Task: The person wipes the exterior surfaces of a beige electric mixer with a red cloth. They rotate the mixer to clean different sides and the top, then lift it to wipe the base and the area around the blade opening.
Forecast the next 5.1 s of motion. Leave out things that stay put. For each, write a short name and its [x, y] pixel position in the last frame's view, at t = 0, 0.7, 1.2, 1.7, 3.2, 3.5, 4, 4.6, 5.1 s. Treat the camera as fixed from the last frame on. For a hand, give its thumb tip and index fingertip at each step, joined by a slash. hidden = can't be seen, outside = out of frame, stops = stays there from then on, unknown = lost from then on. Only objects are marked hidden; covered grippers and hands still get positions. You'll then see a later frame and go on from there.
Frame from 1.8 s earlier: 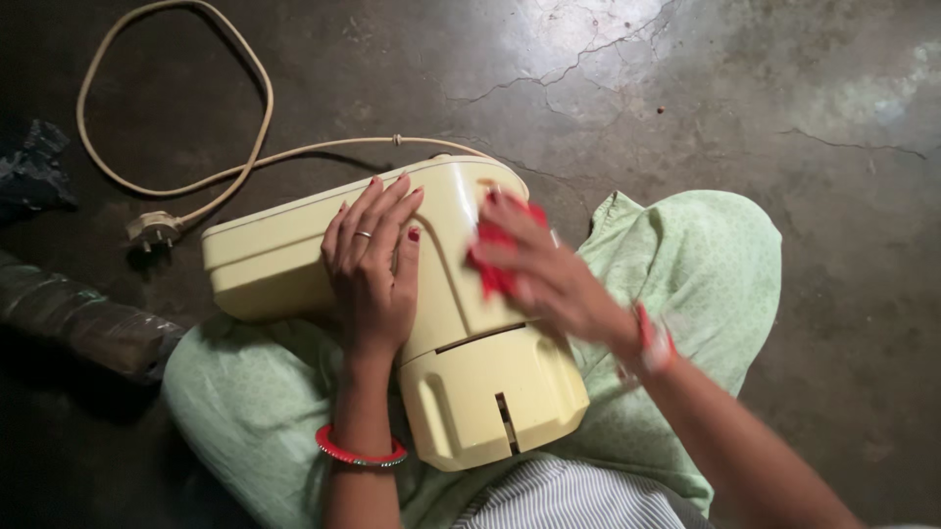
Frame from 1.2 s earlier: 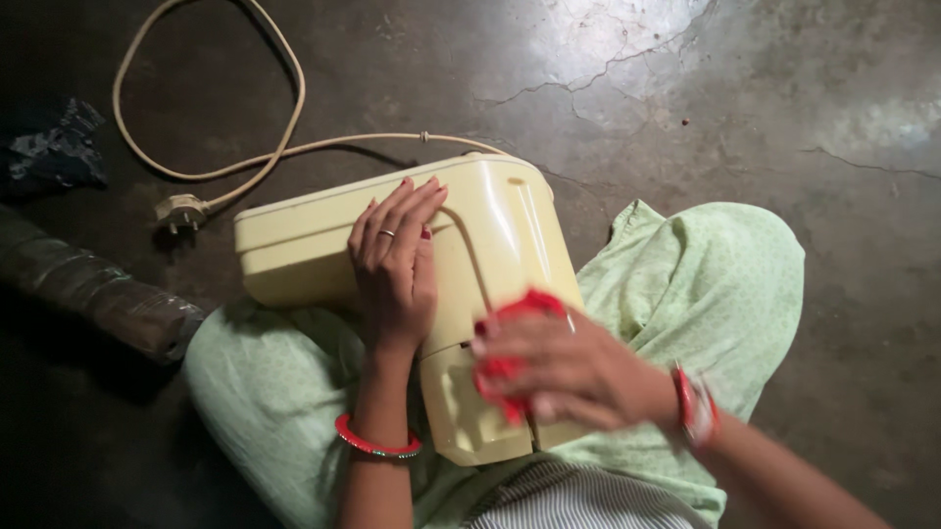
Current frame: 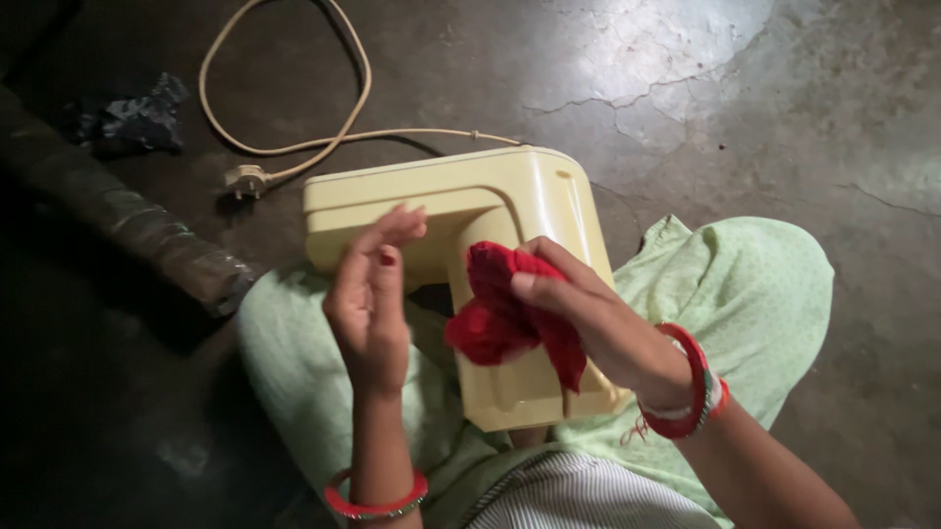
red cloth: [507, 309] [455, 259] [490, 283] [482, 302] [500, 229] [478, 294] [521, 230] [511, 216] [506, 222]
left hand: [387, 249]/[401, 209] [545, 296]/[534, 234] [510, 298]/[532, 268] [513, 321]/[524, 277] [502, 233]/[518, 213] [518, 320]/[542, 296] [516, 243]/[533, 223] [500, 226]/[510, 202] [492, 236]/[507, 206]
right hand: [523, 277]/[493, 265] [551, 222]/[551, 196] [554, 235]/[551, 203] [552, 233]/[550, 194] stops

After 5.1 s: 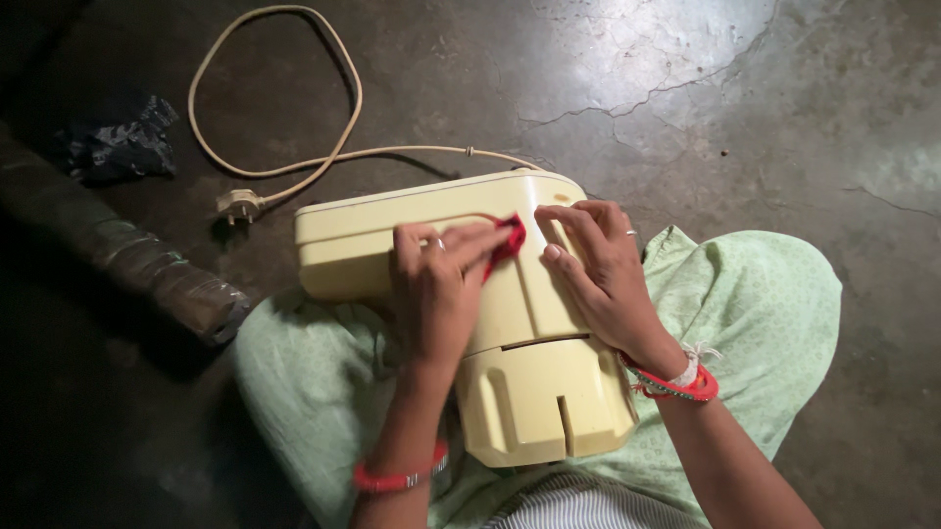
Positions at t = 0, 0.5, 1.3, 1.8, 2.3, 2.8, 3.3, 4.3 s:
red cloth: [504, 242] [486, 300] [464, 267] [456, 265] [476, 255] [478, 255] [472, 247] [466, 262]
left hand: [491, 257]/[505, 227] [506, 314]/[529, 292] [505, 285]/[519, 261] [446, 272]/[451, 249] [471, 273]/[479, 246] [470, 275]/[475, 252] [489, 267]/[495, 239] [476, 284]/[490, 259]

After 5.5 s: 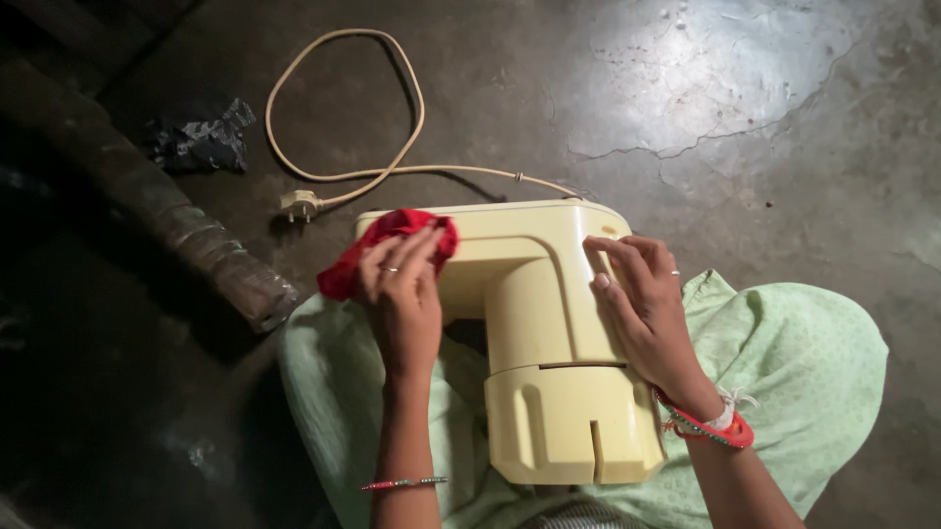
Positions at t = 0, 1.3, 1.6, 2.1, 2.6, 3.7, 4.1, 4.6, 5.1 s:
beige electric mixer: [532, 319] [536, 319] [539, 320] [532, 318] [488, 317] [516, 315] [521, 315] stops
red cloth: [385, 247] [374, 222] [493, 229] [370, 241] [522, 225] [611, 246] [505, 196] [626, 290] [508, 218]
left hand: [427, 266]/[438, 233] [421, 227]/[400, 195] [577, 258]/[553, 214] [456, 238]/[422, 205] [523, 236]/[528, 193] [414, 240]/[417, 206] stops
right hand: [600, 281]/[591, 247] [599, 280]/[596, 243] [601, 279]/[598, 242] [599, 279]/[595, 242] [538, 263]/[533, 215] [612, 272]/[606, 224] [498, 268]/[474, 207] [631, 285]/[632, 248] [510, 269]/[491, 204]

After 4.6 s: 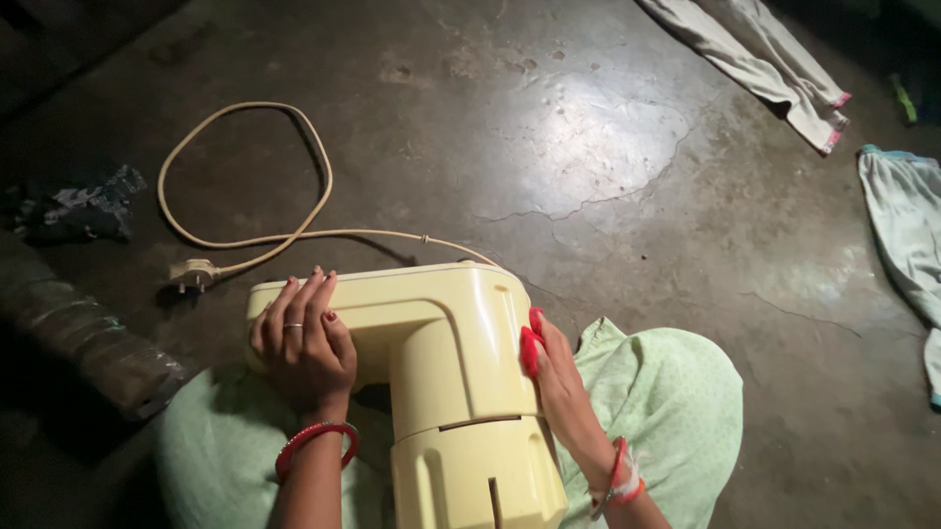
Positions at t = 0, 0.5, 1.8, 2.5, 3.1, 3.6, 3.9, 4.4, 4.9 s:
beige electric mixer: [434, 375] [438, 375] [454, 376] [458, 364] [462, 369] [459, 367] [462, 370] [452, 368] [451, 363]
red cloth: [531, 344] [418, 285] [498, 294] [409, 283] [325, 290] [367, 276] [312, 282] [418, 271] [378, 272]
left hand: [326, 306]/[331, 273] [327, 308]/[331, 275] [313, 309]/[316, 282] [253, 315]/[274, 288] [288, 313]/[277, 295] [262, 318]/[273, 295] [279, 316]/[268, 295] [249, 325]/[271, 297] [244, 316]/[266, 290]
right hand: [534, 339]/[533, 305] [423, 333]/[402, 273] [495, 299]/[499, 258] [413, 328]/[395, 260] [320, 345]/[292, 310] [343, 329]/[325, 282] [301, 347]/[264, 298] [412, 325]/[401, 278] [378, 326]/[352, 278]

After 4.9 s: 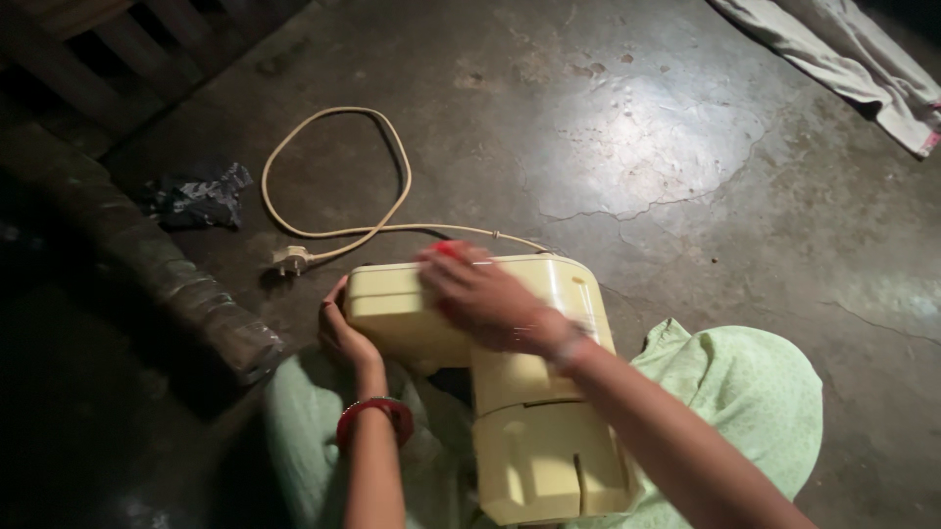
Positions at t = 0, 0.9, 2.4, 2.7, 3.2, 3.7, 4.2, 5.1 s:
red cloth: [448, 264] [509, 260] [458, 269] [498, 271] [566, 371] [581, 321] [548, 289] [579, 350]
left hand: [326, 302]/[344, 281] [366, 303]/[367, 278] [354, 304]/[347, 277] [351, 305]/[344, 278] [469, 319]/[470, 291] [459, 319]/[465, 292] stops
right hand: [446, 315]/[425, 269] [527, 282]/[500, 267] [437, 363]/[435, 291] [483, 315]/[470, 262] [555, 406]/[547, 343] [584, 312]/[581, 283] [547, 305]/[546, 255] [562, 364]/[576, 316]

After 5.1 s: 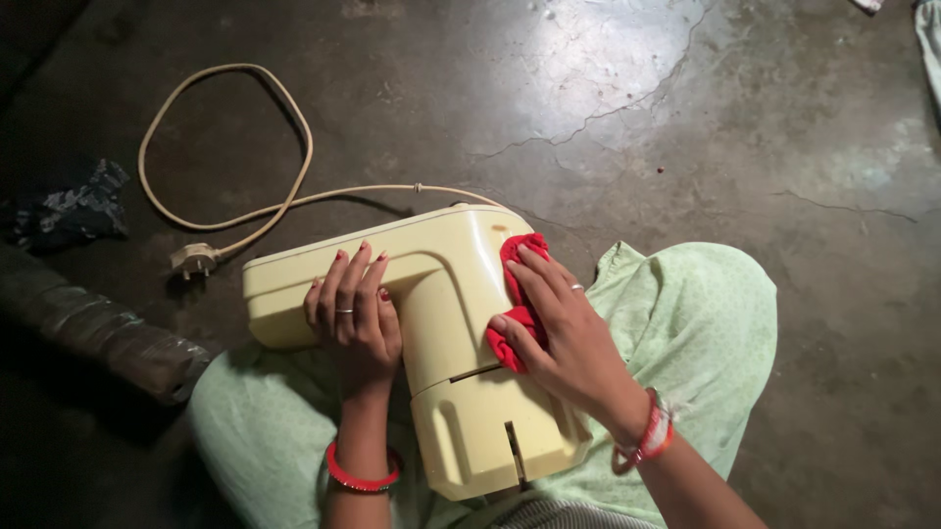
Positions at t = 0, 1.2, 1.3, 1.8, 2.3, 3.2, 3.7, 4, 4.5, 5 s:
red cloth: [518, 301] [475, 292] [456, 251] [486, 372] [483, 374] [513, 404] [486, 264] [507, 390] [535, 267] [458, 290]
right hand: [499, 322]/[511, 262] [471, 282]/[464, 233] [449, 245]/[434, 203] [461, 436]/[439, 391] [477, 413]/[448, 381] [521, 451]/[476, 400] [470, 281]/[456, 223] [505, 425]/[462, 391] [529, 251]/[523, 211] [444, 314]/[418, 278]

